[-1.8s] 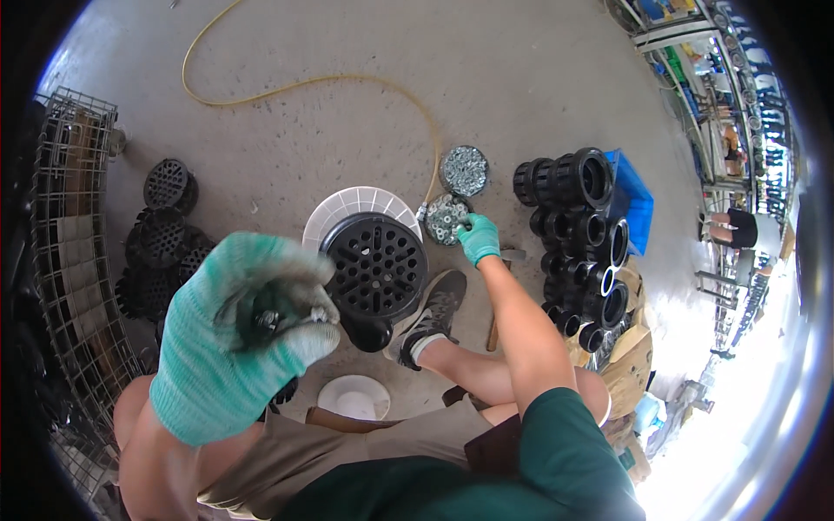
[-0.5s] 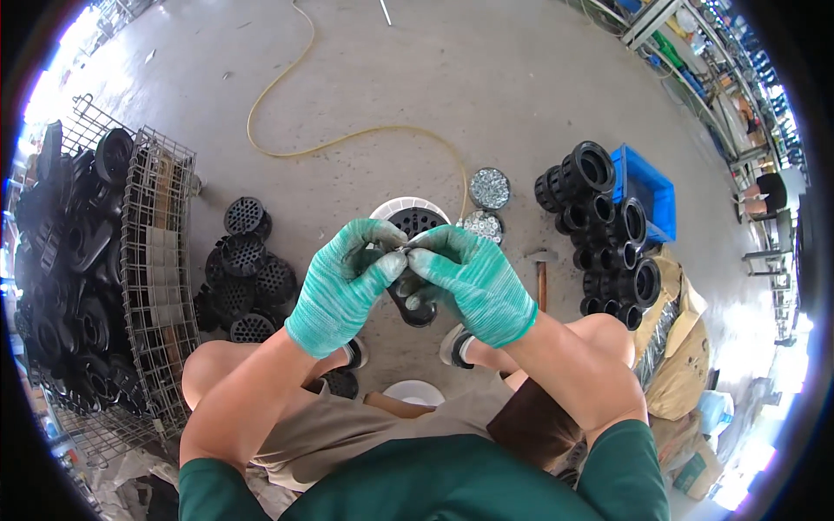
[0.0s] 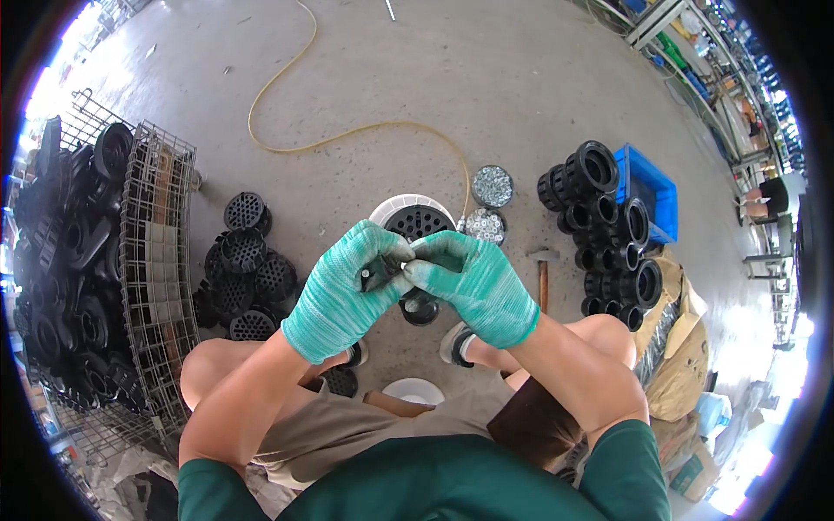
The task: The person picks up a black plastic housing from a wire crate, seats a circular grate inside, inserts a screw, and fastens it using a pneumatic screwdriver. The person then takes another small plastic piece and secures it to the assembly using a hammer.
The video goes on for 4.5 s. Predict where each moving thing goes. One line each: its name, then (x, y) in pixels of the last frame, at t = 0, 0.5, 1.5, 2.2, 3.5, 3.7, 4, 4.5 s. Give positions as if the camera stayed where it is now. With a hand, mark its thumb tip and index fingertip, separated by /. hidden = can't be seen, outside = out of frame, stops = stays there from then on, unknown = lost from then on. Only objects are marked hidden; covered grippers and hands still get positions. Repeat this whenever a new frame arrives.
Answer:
green pneumatic screwdriver: hidden hidden hidden (574, 152) (525, 150) (499, 153) (488, 164) (488, 174)
small silver screw: (403, 266) (409, 269) (333, 209) (358, 212) (404, 220) (411, 220) (416, 220) (418, 221)
flat silver washer: (407, 266) (412, 269) (332, 210) (358, 213) (403, 222) (411, 221) (416, 221) hidden
left hand: (409, 283)/(406, 248) (400, 270)/(404, 255) (327, 208)/(335, 214) (361, 210)/(364, 218) (404, 232)/(403, 220) (406, 228)/(406, 214) stops
right hand: (417, 266)/(407, 254) (422, 272)/(412, 259) (430, 277)/(436, 277) (557, 164)/(554, 150) (506, 134)/(510, 111) (465, 156)/(467, 125) (452, 171)/(453, 141) (450, 181)/(457, 150)

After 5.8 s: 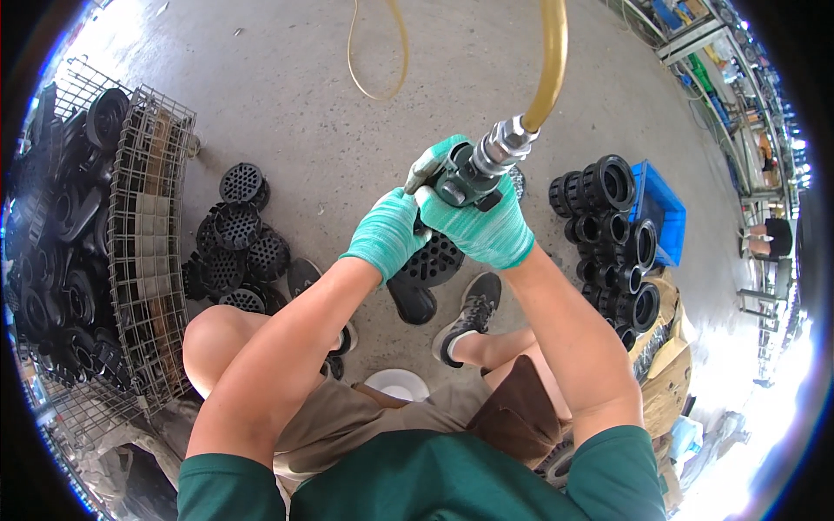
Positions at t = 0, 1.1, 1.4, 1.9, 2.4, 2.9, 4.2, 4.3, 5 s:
green pneumatic screwdriver: (459, 180) (458, 165) (536, 139) (647, 181) (643, 183) (662, 187) (660, 183) (652, 168) (657, 177)
left hand: (421, 226)/(414, 209) (415, 211)/(415, 200) (376, 203)/(393, 193) (476, 255)/(487, 253) (471, 230)/(469, 221) (467, 235)/(465, 228) (456, 238)/(451, 222) (458, 238)/(455, 228) (490, 217)/(496, 217)
right hand: (413, 197)/(413, 170) (423, 183)/(419, 151) (500, 133)/(502, 95) (633, 161)/(631, 146) (629, 183)/(630, 167) (645, 180)/(645, 169) (648, 189)/(646, 182) (649, 185)/(647, 177) (639, 177)/(638, 173)

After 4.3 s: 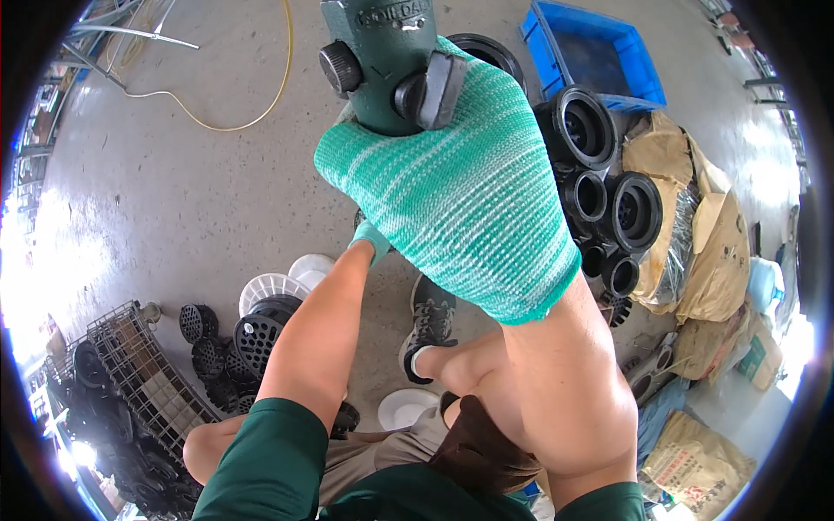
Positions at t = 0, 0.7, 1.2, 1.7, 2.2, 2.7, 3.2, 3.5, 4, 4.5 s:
green pneumatic screwdriver: (391, 91) (467, 74) (456, 72) (454, 84) (418, 86) (402, 75) (370, 200) (384, 236) (416, 203) (409, 191)
left hand: (408, 228)/(403, 217) (404, 206)/(409, 203) (402, 234)/(398, 230) (422, 221)/(414, 203) (420, 224)/(418, 206) (407, 198)/(405, 206) (329, 227)/(340, 218) (324, 250)/(347, 261) (248, 325)/(262, 332) (202, 380)/(219, 386)
right hand: (395, 149)/(403, 119) (397, 127)/(411, 107) (406, 105)/(421, 91) (397, 103)/(416, 92) (373, 100)/(395, 93) (377, 104)/(399, 95) (337, 243)/(339, 204) (342, 280)/(348, 233) (386, 245)/(395, 201) (382, 232)/(394, 191)

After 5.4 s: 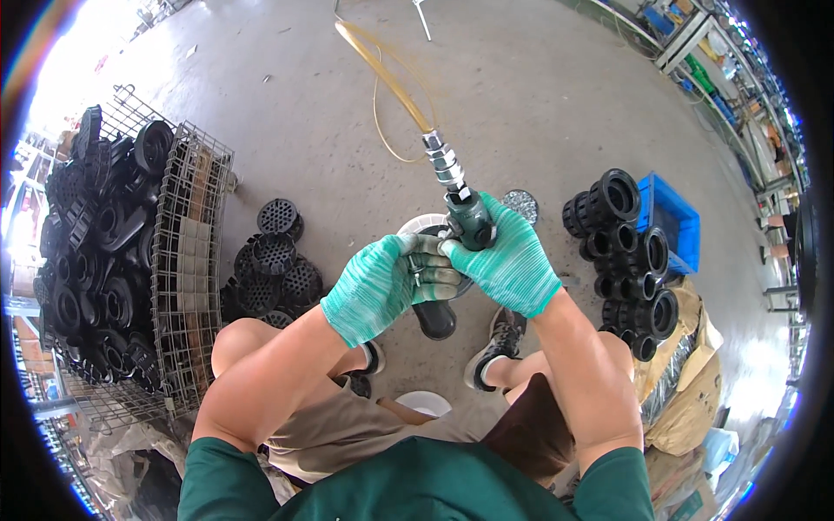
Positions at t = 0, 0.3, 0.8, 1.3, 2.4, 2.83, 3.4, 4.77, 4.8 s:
green pneumatic screwdriver: (474, 232) (491, 223) (497, 223) (490, 226) (475, 247) (476, 246) (474, 248) (520, 218) (531, 211)
small silver screw: (416, 274) (416, 269) (413, 274) (410, 279) (427, 258) stops
flat silver washer: hidden (450, 236) (455, 238) (451, 241) hidden hidden (431, 256) stops
left hand: (418, 235)/(449, 243) (415, 256)/(446, 240) (422, 254)/(430, 245) (418, 260)/(429, 240) (416, 256)/(434, 248) (425, 257)/(430, 250) (436, 266)/(433, 245) (428, 264)/(429, 255) (428, 266)/(428, 258)
right hand: (449, 246)/(453, 214) (458, 235)/(463, 210) (464, 237)/(468, 210) (457, 240)/(465, 219) (447, 249)/(446, 236) (447, 245)/(443, 237) (443, 251)/(441, 236) (494, 203)/(498, 193) (514, 191)/(517, 180)

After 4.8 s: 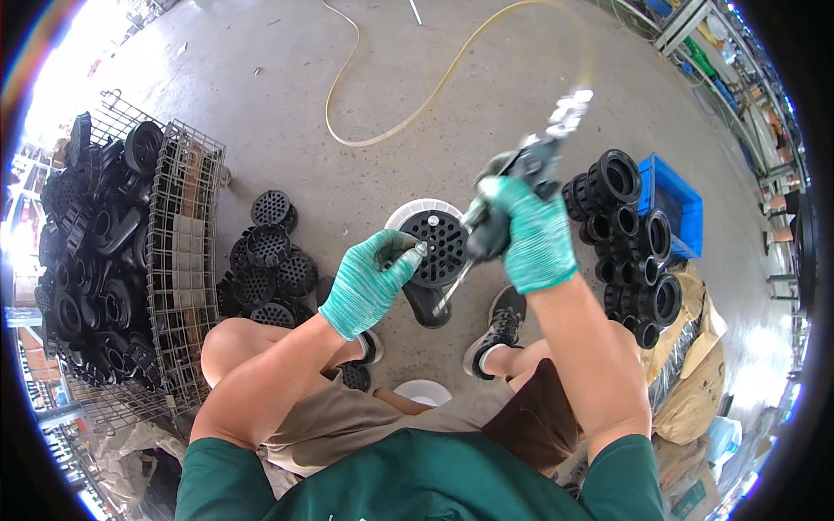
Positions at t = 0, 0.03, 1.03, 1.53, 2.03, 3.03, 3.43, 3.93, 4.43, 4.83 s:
green pneumatic screwdriver: (512, 202) (524, 194) (563, 179) (555, 187) (526, 211) (482, 249) (490, 247) (488, 246) (531, 194) (554, 213)
small silver screw: (421, 249) (422, 249) (426, 267) (447, 256) (462, 263) hidden hidden hidden (458, 263) (458, 263)
flat silver washer: (421, 250) (422, 250) (423, 268) (444, 257) hidden hidden hidden hidden (458, 263) (458, 263)
left hand: (418, 252)/(420, 243) (418, 254)/(420, 246) (429, 269)/(431, 265) (444, 266)/(442, 247) (454, 267)/(453, 255) (457, 261)/(456, 248) (462, 267)/(451, 257) (462, 267)/(453, 253) (361, 243)/(374, 233) (386, 320)/(383, 313)
right hand: (483, 187)/(488, 176) (504, 173)/(508, 162) (560, 146)/(563, 141) (538, 162)/(548, 147) (492, 212)/(503, 187) (446, 262)/(445, 231) (455, 259)/(457, 239) (452, 260)/(451, 239) (500, 197)/(497, 165) (534, 201)/(530, 184)

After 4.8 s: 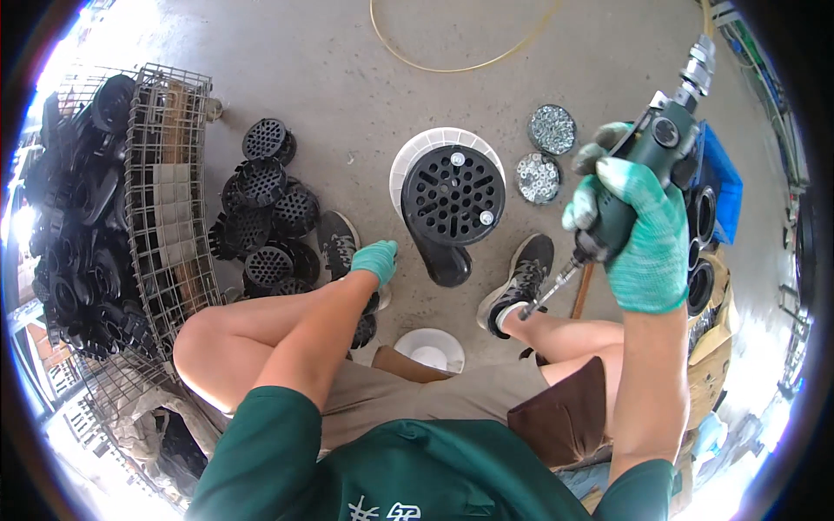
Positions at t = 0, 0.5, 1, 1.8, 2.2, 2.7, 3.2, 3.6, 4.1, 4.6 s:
green pneumatic screwdriver: (633, 185) (645, 185) (628, 186) (528, 215) (543, 194) (511, 194) (501, 184) (519, 194) (513, 199) (552, 181)
small silver screw: hidden hidden hidden hidden hidden hidden hidden (431, 212) (458, 207) (452, 226)
flat silver washer: hidden hidden hidden hidden (501, 213) (475, 195) (472, 198) (468, 202) (464, 207) (501, 178)
left hand: (395, 260)/(392, 251) (396, 261)/(396, 256) (397, 259)/(390, 251) (464, 235)/(453, 226) (415, 162)/(408, 149) (409, 174)/(405, 163) (401, 190)/(411, 172) (423, 216)/(433, 190) (435, 207)/(447, 184) (442, 245)/(460, 214)
right hand: (612, 163)/(601, 134) (617, 175)/(607, 145) (586, 179)/(581, 138) (485, 249)/(487, 205) (507, 215)/(510, 190) (481, 191)/(489, 175) (477, 204)/(486, 179) (477, 201)/(486, 175) (474, 202)/(482, 183) (513, 172)/(525, 153)

